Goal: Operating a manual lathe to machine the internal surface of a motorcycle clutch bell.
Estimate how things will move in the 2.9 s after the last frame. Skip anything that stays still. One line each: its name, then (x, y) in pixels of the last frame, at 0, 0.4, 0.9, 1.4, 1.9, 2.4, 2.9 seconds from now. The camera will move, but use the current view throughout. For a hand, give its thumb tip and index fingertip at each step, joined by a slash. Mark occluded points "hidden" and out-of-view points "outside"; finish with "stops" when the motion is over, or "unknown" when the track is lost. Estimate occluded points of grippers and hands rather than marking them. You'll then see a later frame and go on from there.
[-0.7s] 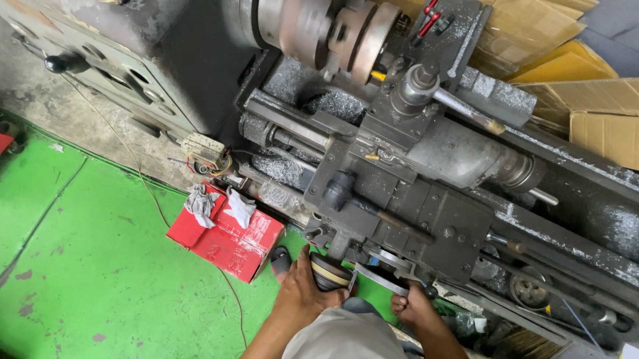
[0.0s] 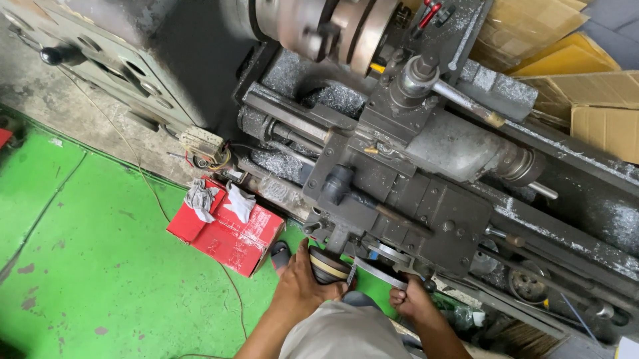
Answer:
left hand: (348, 286)/(304, 238) (345, 288)/(304, 238) (344, 288)/(303, 239) (320, 274)/(309, 245) (332, 279)/(328, 254) (412, 331)/(378, 283) (405, 293)/(366, 267)

